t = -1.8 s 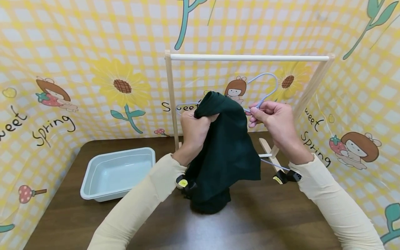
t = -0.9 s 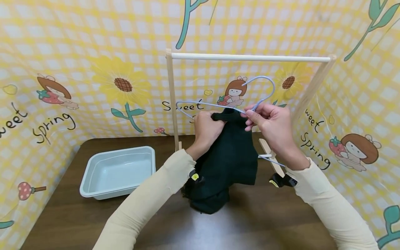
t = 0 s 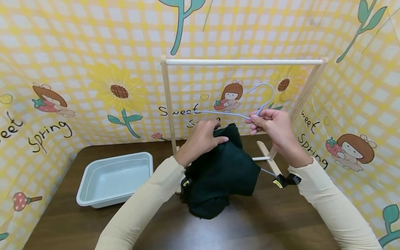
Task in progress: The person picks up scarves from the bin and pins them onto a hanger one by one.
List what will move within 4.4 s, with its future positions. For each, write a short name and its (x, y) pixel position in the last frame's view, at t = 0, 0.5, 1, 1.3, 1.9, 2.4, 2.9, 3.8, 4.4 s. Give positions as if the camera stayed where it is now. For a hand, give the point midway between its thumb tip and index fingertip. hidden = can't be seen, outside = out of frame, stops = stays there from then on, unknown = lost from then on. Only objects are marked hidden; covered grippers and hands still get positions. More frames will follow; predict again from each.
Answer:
dark green fringed scarf: (220, 171) (222, 170) (227, 170) (227, 172) (240, 176) (242, 176) (238, 176) (233, 178) (228, 176)
light blue wire hanger: (249, 120) (255, 120) (262, 117) (263, 118) (275, 117) (276, 122) (270, 125) (268, 125) (265, 123)
left hand: (217, 132) (201, 141) (214, 153) (218, 159) (228, 159) (233, 142) (223, 136) (230, 149) (253, 164)
right hand: (241, 117) (247, 116) (254, 113) (255, 115) (266, 113) (266, 119) (261, 125) (259, 121) (256, 120)

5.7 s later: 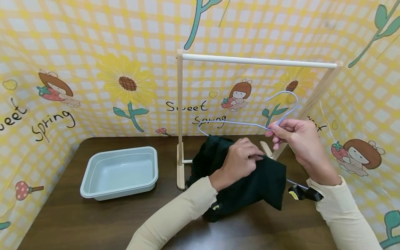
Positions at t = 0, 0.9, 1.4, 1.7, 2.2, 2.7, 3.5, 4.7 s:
dark green fringed scarf: (239, 179) (248, 180) (244, 189) (241, 188) (239, 189) (240, 188) (240, 183) (244, 181)
light blue wire hanger: (269, 131) (264, 137) (262, 140) (265, 136) (263, 136) (262, 136) (254, 138) (271, 133)
left hand: (254, 153) (252, 138) (250, 158) (257, 170) (257, 179) (254, 175) (248, 158) (231, 145)
right hand: (261, 128) (257, 135) (256, 138) (257, 134) (255, 134) (254, 133) (247, 137) (263, 130)

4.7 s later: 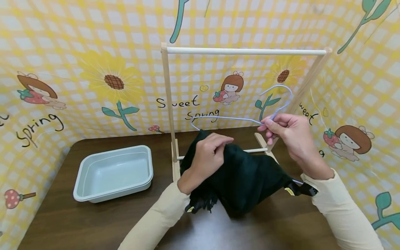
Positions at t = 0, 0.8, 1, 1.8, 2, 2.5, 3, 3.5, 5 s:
dark green fringed scarf: (238, 175) (244, 166) (247, 165) (257, 163) (256, 164) (251, 171) (245, 172) (241, 173) (232, 177)
light blue wire hanger: (262, 126) (285, 115) (292, 113) (303, 109) (302, 110) (293, 123) (286, 121) (275, 118) (245, 138)
left hand: (224, 140) (188, 140) (188, 141) (223, 134) (223, 130) (212, 127) (198, 121) (252, 153) (246, 151)
right hand: (255, 123) (278, 112) (286, 110) (298, 104) (296, 107) (287, 120) (280, 120) (268, 116) (238, 137)

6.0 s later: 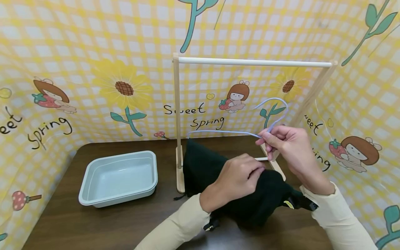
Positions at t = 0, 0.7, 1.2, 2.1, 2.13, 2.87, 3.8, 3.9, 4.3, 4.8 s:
dark green fringed scarf: (241, 186) (253, 169) (266, 155) (259, 153) (259, 154) (251, 169) (239, 178) (239, 177) (246, 190) (268, 183)
light blue wire hanger: (260, 139) (302, 117) (327, 95) (309, 94) (309, 94) (284, 115) (255, 132) (254, 131) (263, 131) (296, 120)
left hand: (255, 167) (201, 148) (219, 162) (293, 155) (295, 156) (288, 163) unknown
right hand: (252, 138) (294, 114) (323, 90) (299, 89) (299, 90) (274, 111) (249, 130) (249, 130) (256, 130) (286, 117)

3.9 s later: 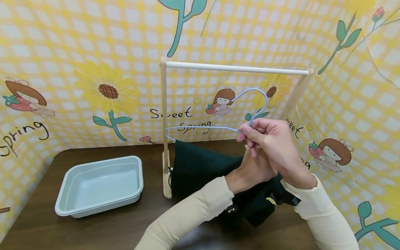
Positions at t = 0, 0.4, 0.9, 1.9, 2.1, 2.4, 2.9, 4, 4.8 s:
dark green fringed scarf: (226, 179) (232, 191) (253, 183) (260, 175) (262, 169) (263, 164) (268, 162) (273, 175) (271, 177)
light blue wire hanger: (240, 133) (248, 133) (278, 123) (296, 115) (304, 112) (310, 107) (313, 105) (301, 119) (293, 122)
left hand: (262, 164) (257, 173) (205, 139) (198, 145) (190, 154) (191, 175) (202, 183) (205, 183) (203, 177)
right hand: (235, 133) (242, 133) (269, 120) (290, 112) (299, 108) (306, 101) (309, 100) (292, 114) (286, 119)

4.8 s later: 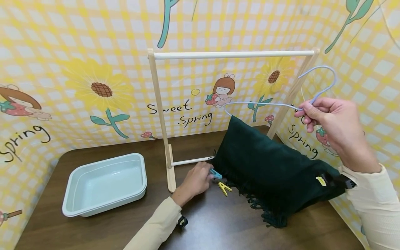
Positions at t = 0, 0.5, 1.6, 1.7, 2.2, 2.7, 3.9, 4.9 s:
dark green fringed scarf: (275, 171) (275, 174) (272, 176) (272, 177) (269, 179) (265, 180) (258, 182) (262, 174)
light blue wire hanger: (298, 111) (296, 114) (287, 119) (286, 120) (279, 121) (271, 124) (257, 128) (277, 114)
blue clothespin: (216, 174) (212, 167) (211, 152) (212, 151) (212, 142) (212, 135) (211, 140) (223, 125)
left hand: (206, 171) (203, 165) (201, 149) (201, 146) (203, 136) (200, 128) (202, 134) (202, 168)
right hand: (290, 107) (287, 109) (279, 117) (278, 117) (272, 119) (264, 122) (250, 124) (269, 112)

